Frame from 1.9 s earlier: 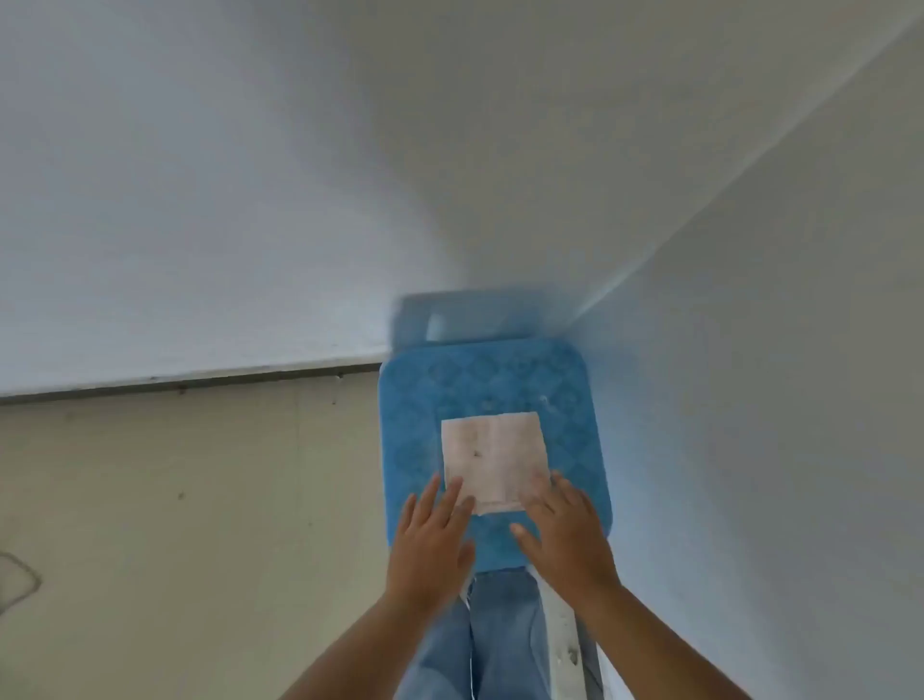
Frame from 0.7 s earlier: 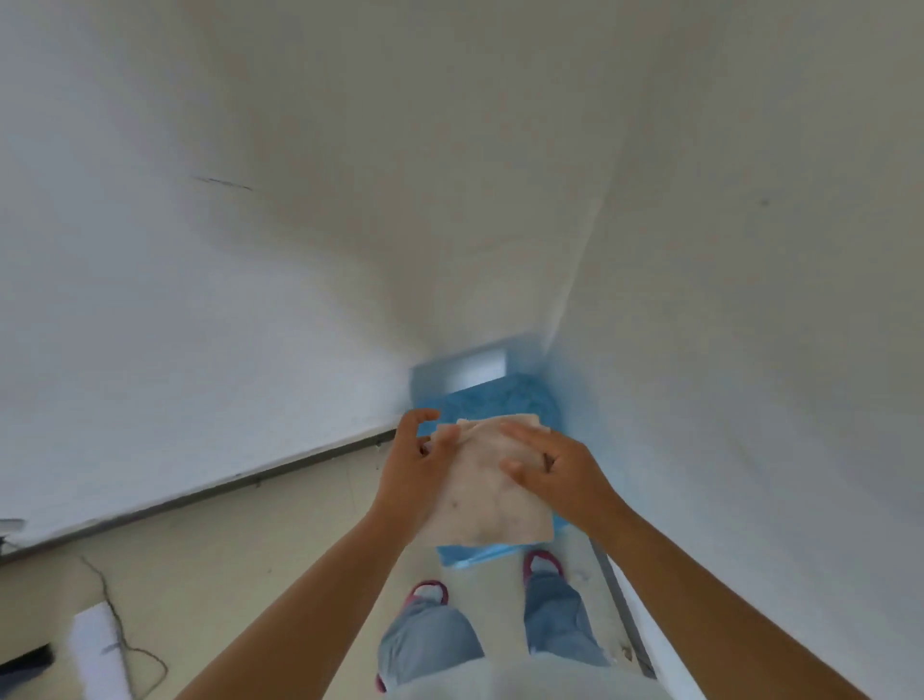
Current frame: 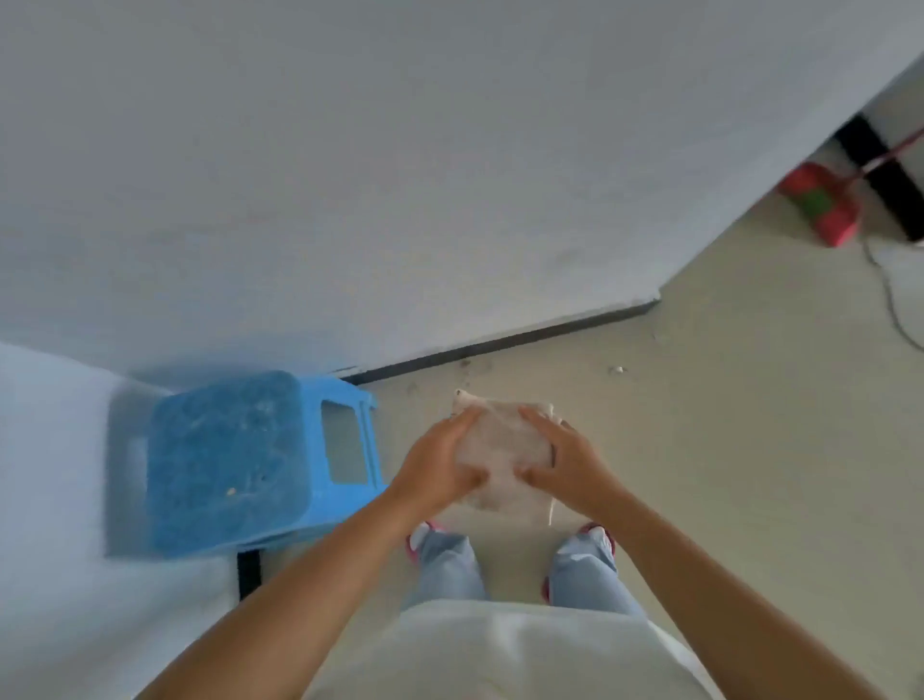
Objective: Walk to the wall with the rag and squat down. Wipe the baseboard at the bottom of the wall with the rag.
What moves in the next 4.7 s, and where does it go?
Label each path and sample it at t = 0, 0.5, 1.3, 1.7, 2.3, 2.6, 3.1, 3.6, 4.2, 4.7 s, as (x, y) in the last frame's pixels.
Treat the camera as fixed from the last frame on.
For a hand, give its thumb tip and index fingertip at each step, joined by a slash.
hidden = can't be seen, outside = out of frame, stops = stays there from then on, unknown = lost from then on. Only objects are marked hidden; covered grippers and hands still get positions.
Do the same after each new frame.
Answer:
small pale pinkish-white rag: (504, 458) outside outside outside outside outside outside outside outside outside
left hand: (489, 470)/(476, 399) outside outside outside outside outside outside outside outside outside
right hand: (517, 468)/(519, 399) outside outside outside outside outside outside outside outside outside

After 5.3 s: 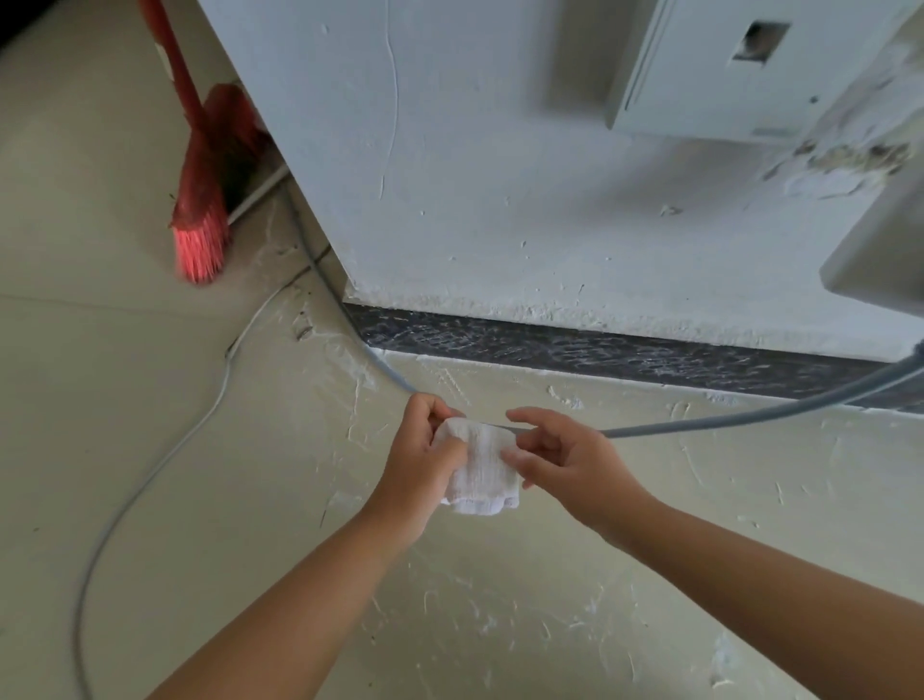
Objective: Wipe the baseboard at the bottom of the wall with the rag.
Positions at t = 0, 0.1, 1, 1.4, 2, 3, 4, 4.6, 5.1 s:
small pale pinkish-white rag: (481, 465) (491, 454) (496, 444) (389, 388) (367, 346) (377, 359) (382, 363) (363, 335) (483, 362)
left hand: (460, 451)/(458, 426) (485, 433)/(463, 420) (494, 433)/(495, 383) (391, 392)/(381, 357) (377, 348)/(325, 332) (373, 367)/(334, 340) (378, 356)/(345, 325) (379, 341)/(344, 305) (495, 369)/(464, 334)
right hand: (499, 449)/(496, 413) (502, 439)/(502, 411) (514, 440)/(506, 405) (532, 509)/(527, 489) (532, 480)/(534, 452) (536, 475)/(534, 447) (544, 472)/(536, 449) (547, 479)/(539, 458) (549, 482)/(541, 461)

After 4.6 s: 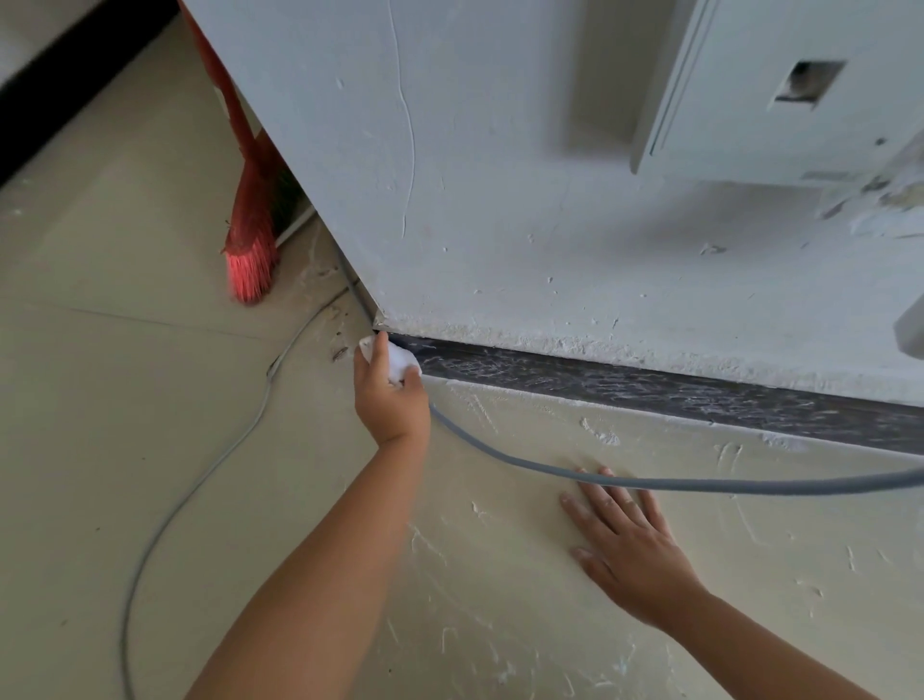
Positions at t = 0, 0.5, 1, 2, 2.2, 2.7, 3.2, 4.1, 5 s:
small pale pinkish-white rag: (391, 361) (510, 393) (432, 373) (494, 414) (420, 399) (411, 379) (448, 397) (459, 395) (470, 378)
left hand: (407, 367)/(373, 330) (523, 401)/(492, 363) (443, 376)/(418, 343) (487, 426)/(488, 391) (420, 404)/(404, 373) (416, 383)/(402, 370) (451, 407)/(441, 391) (461, 401)/(455, 372) (478, 392)/(476, 365)
right hand: (576, 521)/(570, 494) (578, 524)/(572, 497) (578, 523)/(571, 496) (575, 525)/(571, 497) (574, 528)/(569, 495) (580, 525)/(574, 507) (577, 524)/(576, 512) (597, 542)/(588, 504) (597, 548)/(587, 509)

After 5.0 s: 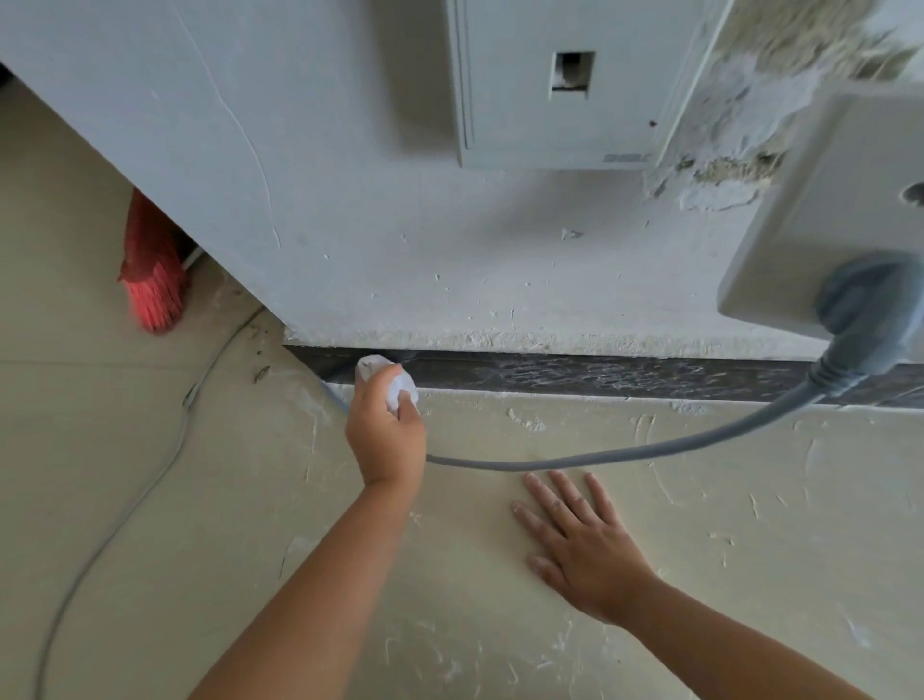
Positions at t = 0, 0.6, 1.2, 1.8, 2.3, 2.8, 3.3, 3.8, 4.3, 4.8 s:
small pale pinkish-white rag: (387, 382) (442, 402) (494, 403) (475, 402) (394, 406) (471, 402) (479, 382) (506, 394) (543, 392) (527, 440)
left hand: (395, 395)/(392, 368) (444, 411)/(442, 386) (489, 412)/(498, 384) (473, 400)/(472, 380) (390, 411)/(389, 388) (468, 403)/(473, 382) (479, 389)/(479, 359) (505, 404)/(513, 374) (536, 399)/(541, 360) (523, 457)/(533, 426)
right hand: (527, 533)/(520, 496) (532, 539)/(520, 497) (538, 548)/(527, 506) (537, 551)/(515, 500) (537, 555)/(514, 495) (538, 546)/(528, 508) (598, 559)/(586, 519) (626, 572)/(617, 537) (616, 582)/(616, 553) (651, 551)/(640, 489)

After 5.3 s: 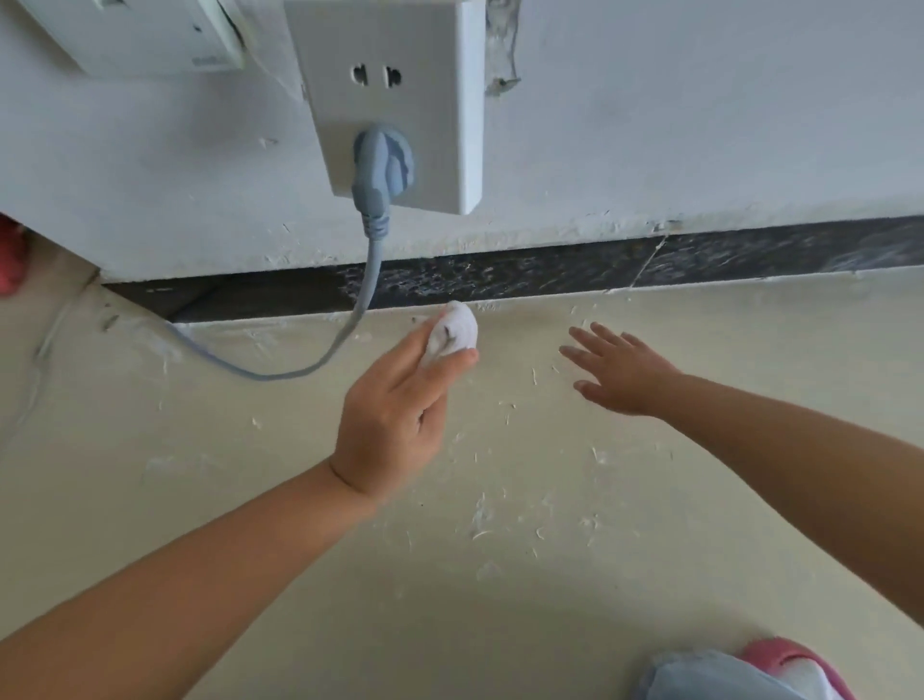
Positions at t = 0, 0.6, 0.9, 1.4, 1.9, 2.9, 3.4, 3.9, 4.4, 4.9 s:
small pale pinkish-white rag: (452, 335) (407, 341) (393, 330) (337, 288) (391, 292) (376, 300) (392, 313) (400, 305) (395, 306) (509, 297)
left hand: (436, 354)/(468, 341) (403, 349)/(400, 317) (384, 338)/(373, 307) (348, 292)/(327, 264) (385, 302)/(371, 269) (369, 307)/(348, 284) (389, 327)/(377, 292) (398, 309)/(379, 288) (398, 312)/(375, 292) (498, 314)/(500, 280)
right hand: (572, 380)/(559, 339) (535, 375)/(512, 344) (526, 382)/(511, 347) (520, 416)/(528, 438) (531, 401)/(524, 394) (584, 406)/(567, 387) (589, 407)/(575, 388) (596, 410)/(583, 393) stops

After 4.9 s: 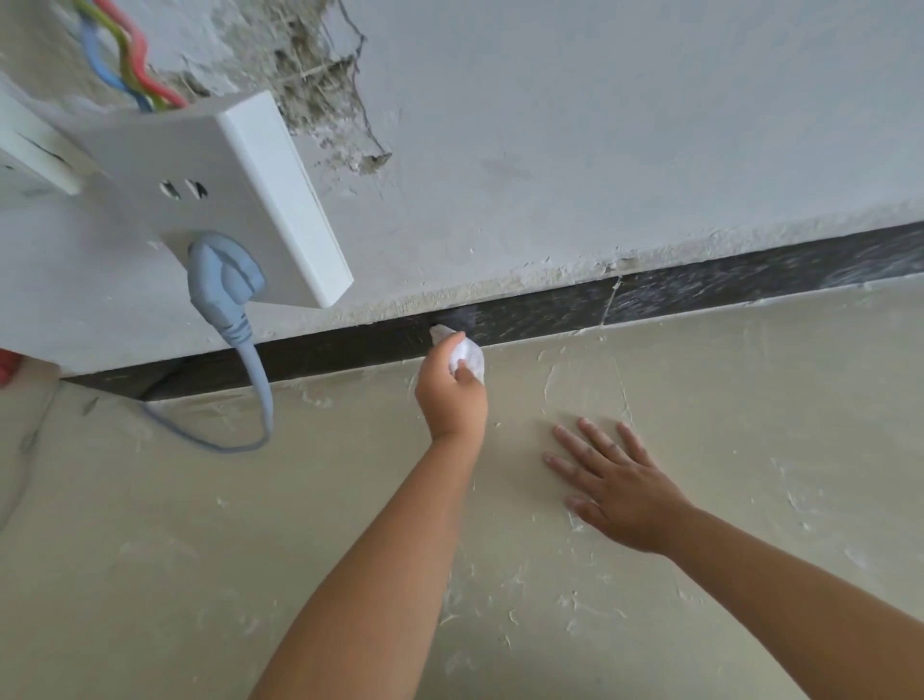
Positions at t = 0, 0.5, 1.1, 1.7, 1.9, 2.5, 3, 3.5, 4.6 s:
small pale pinkish-white rag: (461, 354) (431, 343) (376, 357) (483, 357) (407, 367) (527, 350) (408, 351) (457, 370) (470, 345)
left hand: (449, 373)/(451, 335) (424, 356)/(420, 320) (376, 370)/(369, 334) (474, 377)/(478, 339) (404, 383)/(395, 350) (525, 360)/(516, 329) (404, 359)/(377, 331) (449, 382)/(447, 340) (468, 346)/(442, 317)
right hand: (566, 468)/(558, 450) (565, 467)/(557, 449) (564, 468)/(558, 452) (565, 463)/(558, 455) (566, 464)/(558, 456) (565, 462)/(555, 447) (563, 461)/(552, 447) (585, 456)/(579, 437) (697, 434)/(680, 412)

